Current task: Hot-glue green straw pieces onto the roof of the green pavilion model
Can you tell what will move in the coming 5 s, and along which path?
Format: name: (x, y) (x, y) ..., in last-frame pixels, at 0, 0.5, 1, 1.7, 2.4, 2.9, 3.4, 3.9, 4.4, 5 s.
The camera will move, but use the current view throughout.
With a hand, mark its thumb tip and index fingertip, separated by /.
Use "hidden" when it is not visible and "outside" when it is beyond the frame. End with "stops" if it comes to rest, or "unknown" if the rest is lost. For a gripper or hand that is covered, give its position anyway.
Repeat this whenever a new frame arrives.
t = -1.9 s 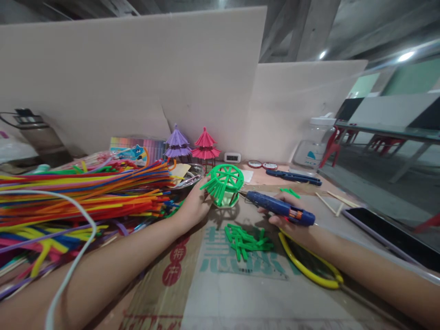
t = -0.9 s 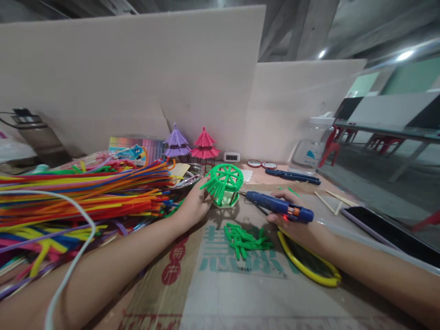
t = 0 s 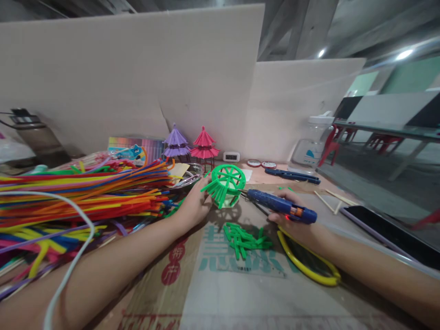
right hand: (264, 214)/(274, 205) (265, 213)/(272, 208) (264, 212)/(275, 204) (262, 214)/(272, 203) (274, 211)/(275, 203) (273, 208)/(275, 206) (270, 209)/(276, 205) stops

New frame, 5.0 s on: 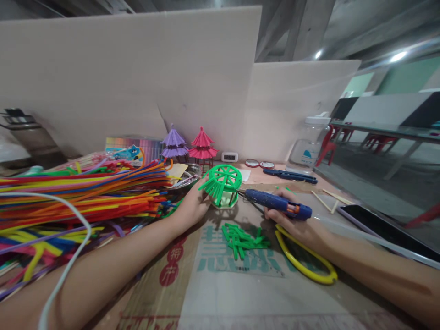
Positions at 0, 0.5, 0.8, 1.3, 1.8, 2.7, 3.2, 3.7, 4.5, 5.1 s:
blue hot glue gun: (276, 204) (278, 203) (278, 203) (276, 204) (275, 204) (275, 203) (280, 203) (278, 204) (276, 204) (272, 164)
left hand: (216, 196)/(226, 182) (214, 199)/(226, 181) (215, 199)/(225, 179) (216, 196)/(227, 183) (216, 196)/(225, 192) (217, 196)/(226, 189) (214, 199)/(226, 183) (213, 200)/(223, 182) (217, 196)/(226, 188) (219, 196)/(222, 188)
right hand: (265, 210)/(274, 211) (265, 211)/(274, 209) (266, 212)/(273, 209) (264, 210)/(274, 210) (264, 209)/(273, 210) (265, 208)/(270, 209) (267, 210)/(275, 204) (265, 210)/(274, 204) (264, 209)/(271, 205) (268, 169)/(264, 180)

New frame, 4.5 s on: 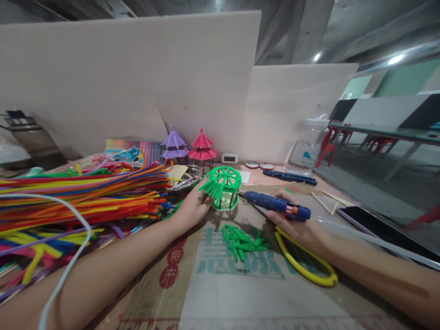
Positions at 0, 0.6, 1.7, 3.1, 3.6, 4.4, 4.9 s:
blue hot glue gun: (276, 205) (272, 166) (257, 167) stops
short green straw piece: hidden hidden hidden (253, 204) (254, 189) (245, 200) (246, 201)
left hand: (217, 198)/(226, 189) (219, 198)/(222, 189) (219, 196)/(216, 198) (219, 199)/(222, 189) (218, 203)/(222, 187) (214, 205)/(229, 189) (216, 205)/(232, 188)
right hand: (264, 210)/(271, 207) (268, 170)/(264, 181) (270, 186)/(268, 189) (259, 209)/(257, 208) (256, 196)/(261, 211) (250, 206)/(258, 219) (249, 209)/(258, 221)

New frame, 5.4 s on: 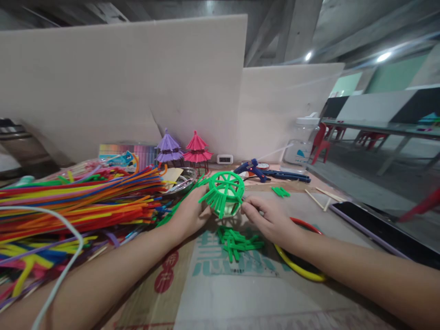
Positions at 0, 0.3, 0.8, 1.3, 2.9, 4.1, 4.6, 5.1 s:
smartphone in purple case: (378, 229) (378, 229) (378, 229) (378, 229) (346, 211) (296, 236) stops
right hand: (242, 205)/(248, 218) (241, 203)/(250, 219) (240, 202)/(248, 219) (245, 203)/(244, 195) (343, 222)/(332, 196) (311, 218)/(309, 229) (315, 202)/(304, 204) (305, 279)/(295, 203)

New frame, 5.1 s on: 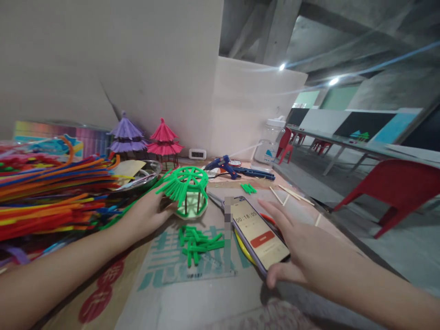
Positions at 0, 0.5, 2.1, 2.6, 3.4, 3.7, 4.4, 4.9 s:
smartphone in purple case: (257, 236) (257, 230) (313, 215) (320, 220) stops
right hand: (261, 277)/(258, 202) (263, 262)/(254, 206) (313, 226)/(312, 192) (320, 222)/(316, 198) (211, 234)/(209, 240) (203, 238)/(209, 240) (194, 231)/(194, 237) (201, 230)/(193, 237)

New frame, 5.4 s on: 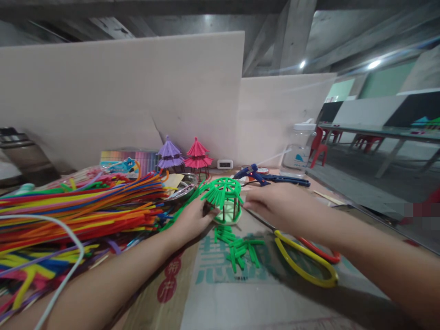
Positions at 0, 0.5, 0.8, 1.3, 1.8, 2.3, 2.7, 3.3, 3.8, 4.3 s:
green pavilion model: (225, 200) (224, 200) (224, 201) (224, 200) (220, 194) stops
blue hot glue gun: (250, 172) (250, 172) (248, 173) (251, 167) (265, 183) (266, 200) (263, 201) (264, 204) (260, 205) (260, 207)
left hand: (220, 210)/(218, 204) (219, 209)/(218, 200) (219, 209)/(218, 200) (219, 210)/(220, 194) (212, 207)/(214, 188) (213, 204)/(212, 188) (215, 203)/(214, 194) (211, 204)/(211, 192) stops
right hand: (248, 202)/(251, 209) (263, 183)/(262, 174) (253, 179)/(255, 176) (248, 175)/(250, 172) (258, 197)/(253, 193) (253, 209)/(255, 211) (251, 210)/(253, 210) (252, 211)/(257, 214) (248, 214)/(259, 213) (248, 215)/(256, 206)

